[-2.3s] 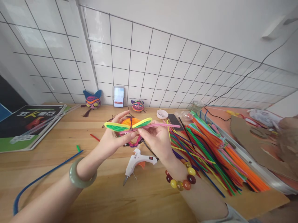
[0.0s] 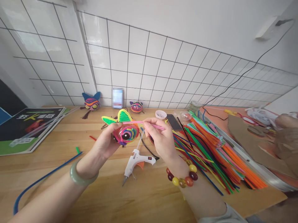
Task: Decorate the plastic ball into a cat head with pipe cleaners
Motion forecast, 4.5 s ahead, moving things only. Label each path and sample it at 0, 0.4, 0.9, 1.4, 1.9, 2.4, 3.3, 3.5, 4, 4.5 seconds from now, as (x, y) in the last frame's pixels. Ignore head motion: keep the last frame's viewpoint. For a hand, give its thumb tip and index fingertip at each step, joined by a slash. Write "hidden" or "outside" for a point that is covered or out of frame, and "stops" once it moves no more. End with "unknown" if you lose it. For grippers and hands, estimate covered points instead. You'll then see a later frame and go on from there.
pipe cleaner cat head ball with green ears: (125, 131) (123, 130) (122, 129) (123, 130) (123, 131) (122, 128) (122, 126) (125, 123) (127, 121) (125, 125)
pink pipe cleaner: (143, 123) (139, 123) (134, 124) (131, 122) (130, 124) (130, 122) hidden hidden hidden (132, 118)
left hand: (123, 123)/(127, 123) (120, 121)/(124, 120) (121, 121)/(125, 121) (120, 122)/(125, 121) (122, 122)/(126, 121) (122, 120)/(124, 121) (113, 110)/(123, 116) (107, 106)/(124, 112) (114, 110)/(129, 113) (120, 118)/(124, 116)
right hand: (144, 122)/(143, 124) (142, 125)/(139, 126) (144, 128)/(132, 127) (143, 129)/(132, 124) (142, 131)/(131, 123) (139, 131)/(129, 122) (129, 138)/(132, 118) (131, 136)/(134, 116) (133, 133)/(136, 115) (130, 137)/(133, 116)

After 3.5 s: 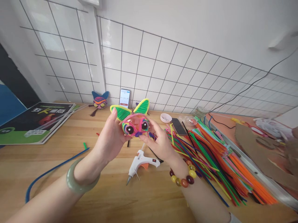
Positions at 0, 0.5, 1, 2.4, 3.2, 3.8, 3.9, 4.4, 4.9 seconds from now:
pipe cleaner cat head ball with green ears: (135, 123) (137, 121) (135, 125) (131, 126) (125, 118) (114, 114) (113, 113) (117, 117) (119, 119)
white hot glue gun: (140, 161) (140, 161) (140, 161) (140, 161) (140, 161) (138, 152) (144, 143) (172, 127) (172, 144)
pink pipe cleaner: hidden hidden (142, 119) (148, 127) (139, 126) (129, 131) (127, 130) (130, 134) (137, 141)
left hand: (121, 105)/(135, 113) (127, 109)/(139, 114) (131, 118)/(134, 116) (134, 121)/(133, 120) (122, 115)/(124, 109) (107, 115)/(110, 93) (105, 113)/(108, 92) (110, 118)/(114, 95) (117, 126)/(112, 93)
right hand: (139, 136)/(143, 117) (142, 133)/(145, 116) (139, 137)/(144, 117) (145, 131)/(143, 124) (150, 149)/(159, 153) (144, 157)/(146, 154) (149, 151)/(150, 147) (175, 132)/(176, 129) (168, 152)/(177, 130)

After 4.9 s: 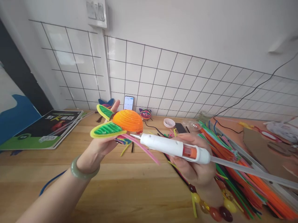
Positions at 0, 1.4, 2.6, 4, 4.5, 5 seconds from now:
pipe cleaner cat head ball with green ears: (124, 125) (126, 126) (125, 125) (122, 120) (128, 126) (137, 133)
white hot glue gun: (173, 149) (171, 152) (172, 149) (150, 151) (145, 161) (145, 161)
pink pipe cleaner: (141, 146) (143, 151) (143, 148) (136, 132) (142, 136) (148, 140)
left hand: (123, 132)/(118, 101) (126, 134)/(119, 101) (125, 133)/(118, 100) (118, 121)/(117, 101) (127, 125)/(121, 106) (140, 135)/(132, 114)
right hand: (170, 156)/(177, 136) (169, 163)/(178, 135) (171, 159)/(175, 136) (148, 145)/(151, 151) (149, 141)/(152, 147) (147, 140)/(147, 142)

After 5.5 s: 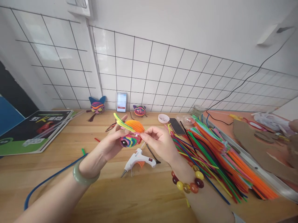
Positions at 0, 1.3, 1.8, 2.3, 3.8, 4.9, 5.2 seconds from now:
pipe cleaner cat head ball with green ears: (130, 132) (131, 133) (133, 132) (138, 129) (164, 111) (140, 124) (141, 123)
pink pipe cleaner: (140, 135) (142, 135) (148, 135) hidden hidden hidden hidden
left hand: (131, 129)/(127, 116) (134, 128)/(131, 126) (128, 118)/(138, 122) (137, 130)/(141, 122) (119, 120)/(118, 123) (123, 121)/(121, 123) (124, 122)/(119, 118)
right hand: (140, 134)/(143, 138) (139, 132)/(145, 139) (144, 129)/(145, 128) (147, 123)/(138, 130) (169, 115)/(158, 113) (149, 123)/(137, 126) (150, 122)/(139, 124)

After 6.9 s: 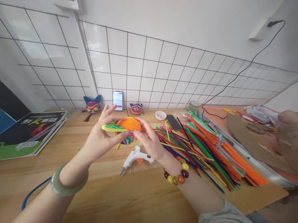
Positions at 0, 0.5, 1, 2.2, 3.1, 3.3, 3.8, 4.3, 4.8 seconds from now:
pipe cleaner cat head ball with green ears: (128, 129) (128, 128) (133, 122) (142, 115) (145, 114) (145, 113) (140, 116) (134, 122) (131, 123)
pink pipe cleaner: (135, 133) hidden hidden (154, 125) (156, 124) (156, 124) (154, 126) (147, 127) (135, 122)
left hand: (130, 131)/(125, 121) (128, 130)/(123, 117) (112, 114)/(108, 104) (120, 119)/(119, 117) (122, 123)/(122, 122) (121, 122)/(123, 120) (117, 118)/(117, 131) (126, 119)/(116, 108) (130, 122)/(114, 108)
right hand: (134, 130)/(133, 119) (133, 131)/(134, 119) (143, 120)/(139, 119) (152, 116)/(141, 117) (153, 115)/(142, 116) (153, 115)/(141, 116) (150, 117)/(140, 119) (143, 120)/(137, 119) (139, 122)/(136, 120)

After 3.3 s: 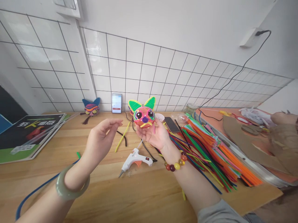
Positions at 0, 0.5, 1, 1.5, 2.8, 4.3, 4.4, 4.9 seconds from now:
pipe cleaner cat head ball with green ears: (144, 116) (139, 118) (132, 125) (130, 126) (124, 128) (121, 129) stops
pink pipe cleaner: (154, 126) (152, 128) (146, 129) (133, 124) (130, 132) (130, 132) (129, 132) (125, 134)
left hand: (120, 124)/(122, 122) (117, 120)/(116, 134) (125, 121)/(115, 111) (129, 124)/(113, 111) (128, 127)/(112, 111) (123, 122)/(119, 116) (123, 123)/(119, 117) (125, 125)/(116, 117)
right hand: (152, 117)/(140, 119) (148, 119)/(138, 121) (142, 122)/(135, 121) (138, 124)/(134, 122) (131, 130)/(130, 122) (132, 135)/(129, 132) (132, 135)/(129, 132) (127, 142)/(121, 141)

